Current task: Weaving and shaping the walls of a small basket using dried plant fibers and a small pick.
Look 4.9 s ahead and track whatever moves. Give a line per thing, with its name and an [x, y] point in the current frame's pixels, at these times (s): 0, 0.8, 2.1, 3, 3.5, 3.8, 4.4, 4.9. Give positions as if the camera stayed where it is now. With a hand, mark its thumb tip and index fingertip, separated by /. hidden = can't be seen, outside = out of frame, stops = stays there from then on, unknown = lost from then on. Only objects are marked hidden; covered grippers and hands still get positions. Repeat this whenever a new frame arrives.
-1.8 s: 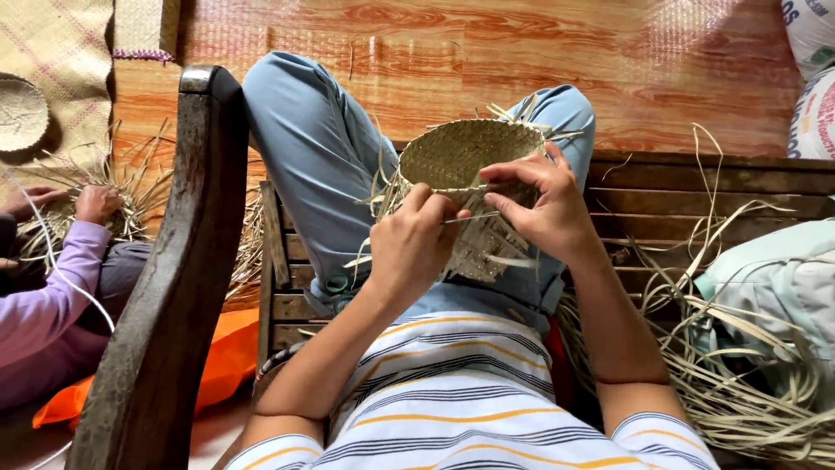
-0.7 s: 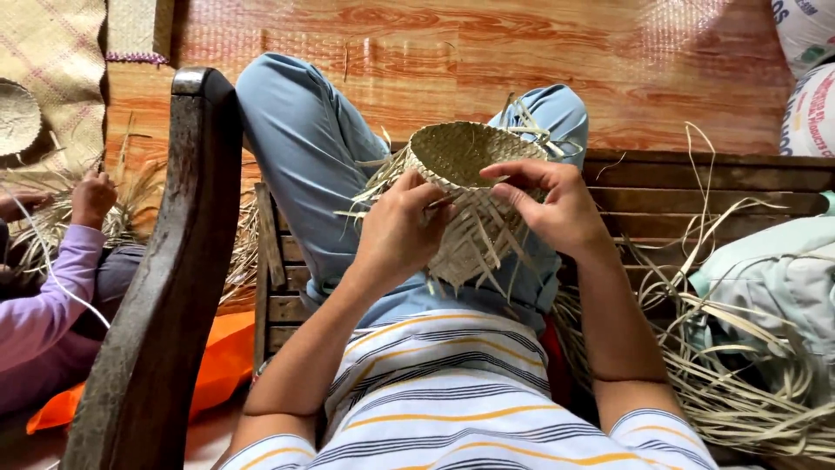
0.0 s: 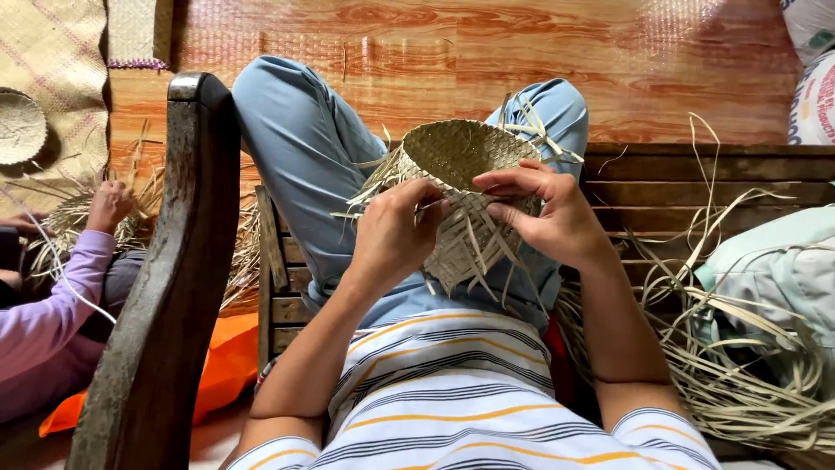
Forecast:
left hand: [441, 203]/[443, 205] [441, 201]/[439, 204] [427, 208]/[437, 204] [444, 200]/[449, 198] [443, 200]/[450, 224] [464, 198]/[468, 232] [463, 191]/[457, 181] [425, 213]/[428, 201]
right hand: [485, 211]/[477, 186] [478, 213]/[472, 189] [478, 177]/[473, 171] [481, 167]/[470, 152] [470, 187]/[446, 175] [474, 217]/[472, 210] [504, 197]/[513, 204] [486, 184]/[492, 196]

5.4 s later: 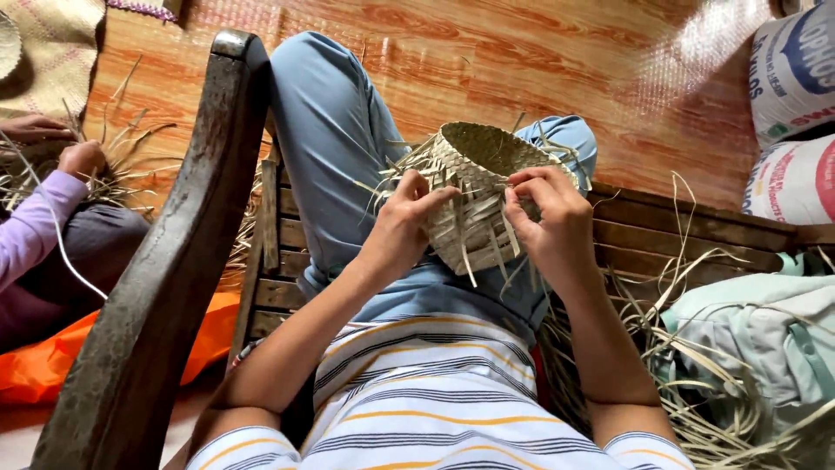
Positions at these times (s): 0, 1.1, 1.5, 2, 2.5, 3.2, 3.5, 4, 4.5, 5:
small woven basket: [483, 193] [494, 189] [503, 189] [507, 187] [501, 193] [498, 190] [485, 184] [488, 184] [487, 186] [479, 186]
small pink-handled metal pick: hidden [478, 147] [499, 158] [495, 162] hidden hidden hidden [421, 240] [437, 130] hidden
left hand: [423, 209]/[454, 195] [469, 172]/[457, 187] [488, 179]/[489, 174] [494, 183]/[493, 157] [491, 195]/[497, 175] [479, 190]/[483, 169] [442, 205]/[434, 200] [472, 194]/[458, 225] [498, 162]/[496, 178] [502, 175]/[495, 185]
right hand: [509, 189]/[515, 198] [484, 190]/[500, 191] [492, 207]/[496, 202] [444, 236]/[453, 240] [499, 221]/[501, 213] [508, 189]/[506, 178] [513, 186]/[498, 162] [500, 175]/[497, 164] [496, 178]/[495, 168] [475, 181]/[484, 159]

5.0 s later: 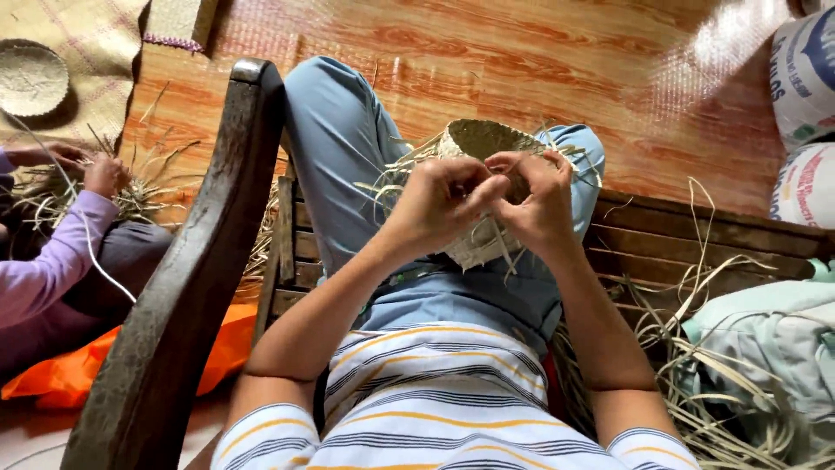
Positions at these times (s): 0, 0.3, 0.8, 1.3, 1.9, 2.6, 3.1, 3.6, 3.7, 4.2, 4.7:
small pink-handled metal pick: hidden hidden hidden [382, 236] hidden hidden hidden hidden hidden [376, 173] hidden
left hand: [503, 179]/[498, 189] [433, 174]/[417, 190] [455, 195]/[454, 199] [451, 210]/[452, 209] [463, 190]/[466, 186] [464, 188]/[469, 185] [460, 186]/[469, 185] [458, 187]/[466, 188] [458, 188]/[464, 190] [468, 172]/[459, 164] [476, 154]/[473, 164]
right hand: [481, 187]/[488, 165] [492, 177]/[491, 161] [498, 173]/[498, 158] [492, 177]/[491, 160] [526, 149]/[508, 129] [504, 182]/[509, 180] [512, 180]/[515, 181] [507, 181]/[512, 180] [504, 180]/[509, 179] [497, 172]/[494, 171] [489, 173]/[492, 172]

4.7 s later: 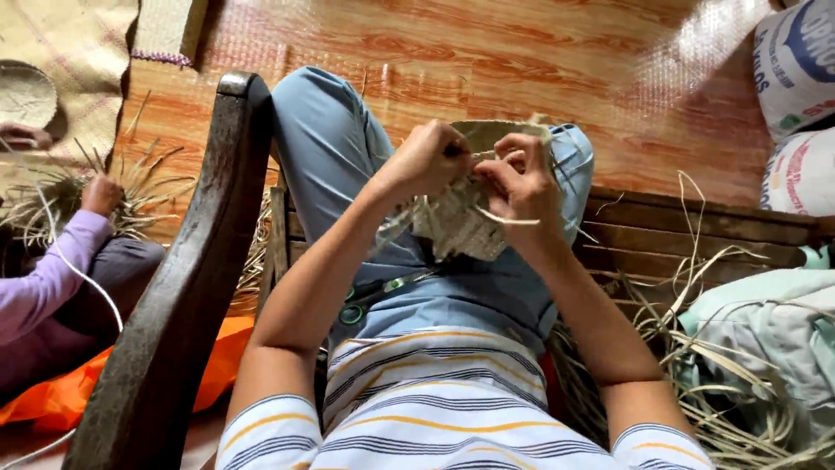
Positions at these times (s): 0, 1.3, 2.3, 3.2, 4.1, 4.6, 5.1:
small woven basket: [483, 187] [490, 162] [490, 178] [482, 182] stops
small pink-handled metal pick: hidden hidden [474, 169] [465, 178] [413, 215] [381, 237] [387, 243]
left hand: [465, 159]/[462, 168] [496, 139]/[491, 149] [490, 181]/[483, 180] [469, 193]/[475, 192] [484, 193]/[477, 203] [461, 207]/[461, 201] [447, 214]/[457, 209]
right hand: [478, 177]/[480, 176] [484, 218]/[497, 209] [460, 246]/[471, 235] [527, 210]/[535, 195] [487, 199]/[496, 180] [495, 175]/[496, 170] [487, 188]/[489, 166]

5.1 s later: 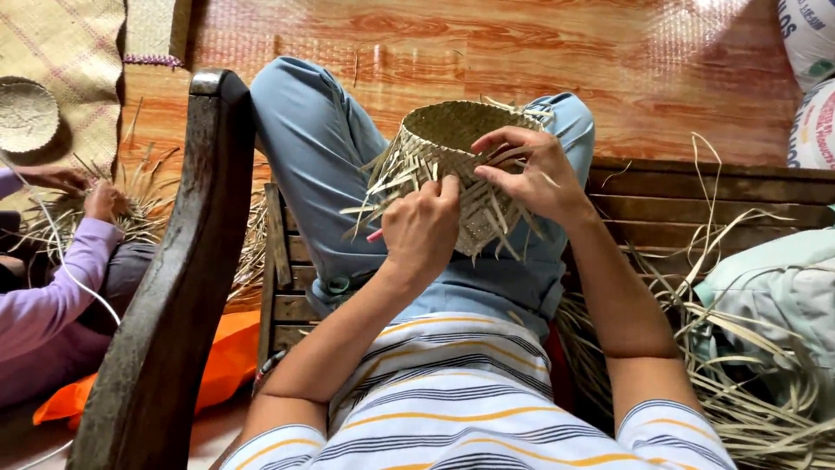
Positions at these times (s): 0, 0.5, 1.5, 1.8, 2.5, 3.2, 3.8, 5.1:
small woven basket: [470, 171] [469, 167] [459, 166] [461, 165] [466, 162] [457, 160] [455, 161] [471, 162]
small pink-handled metal pick: [377, 235] [375, 239] [376, 208] [378, 205] [368, 197] [359, 190] [353, 181] hidden
left hand: [437, 201]/[446, 195] [446, 188]/[451, 183] [493, 177]/[490, 169] [480, 173]/[489, 138] [449, 172]/[443, 157] [426, 178]/[442, 173] [427, 177]/[445, 172] [470, 148]/[474, 152]
right hand: [474, 172]/[474, 149] [475, 166]/[475, 138] [483, 173]/[478, 102] [545, 158]/[487, 132] [499, 166]/[502, 172] [481, 166]/[485, 168] [470, 160]/[479, 163] [460, 184]/[465, 177]

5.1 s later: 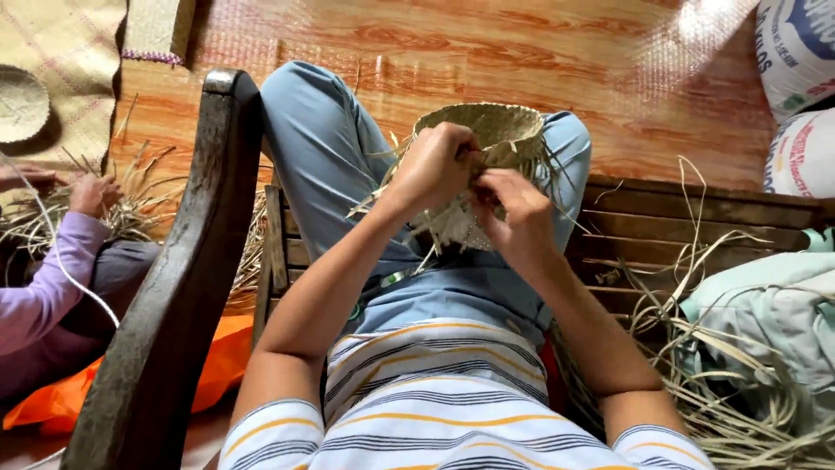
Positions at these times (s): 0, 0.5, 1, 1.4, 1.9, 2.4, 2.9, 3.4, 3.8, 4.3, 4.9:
small woven basket: [478, 172] [477, 169] [478, 168] [479, 167] [477, 167] [474, 168] [472, 165] [474, 189] [476, 184] [480, 189] [480, 194]
small pink-handled metal pick: hidden hidden hidden hidden hidden [468, 176] [459, 170] [414, 200] [367, 231] hidden hidden
left hand: [476, 159]/[479, 163] [479, 162]/[486, 146] [483, 167]/[491, 148] [481, 169]/[490, 148] [474, 208]/[486, 171] [484, 188]/[478, 183] [476, 179]/[470, 180] [473, 179]/[468, 180] [475, 194]/[443, 188] [476, 191]/[470, 200] [493, 162]/[493, 177]
right hand: [467, 192]/[472, 186] [487, 192]/[488, 184] [478, 213]/[491, 207] [460, 237]/[465, 241] [467, 246]/[465, 247] [448, 244]/[443, 247] [485, 231]/[487, 230] [489, 198]/[488, 160] [488, 178]/[483, 159] [496, 176]/[478, 167] [490, 181]/[478, 174]

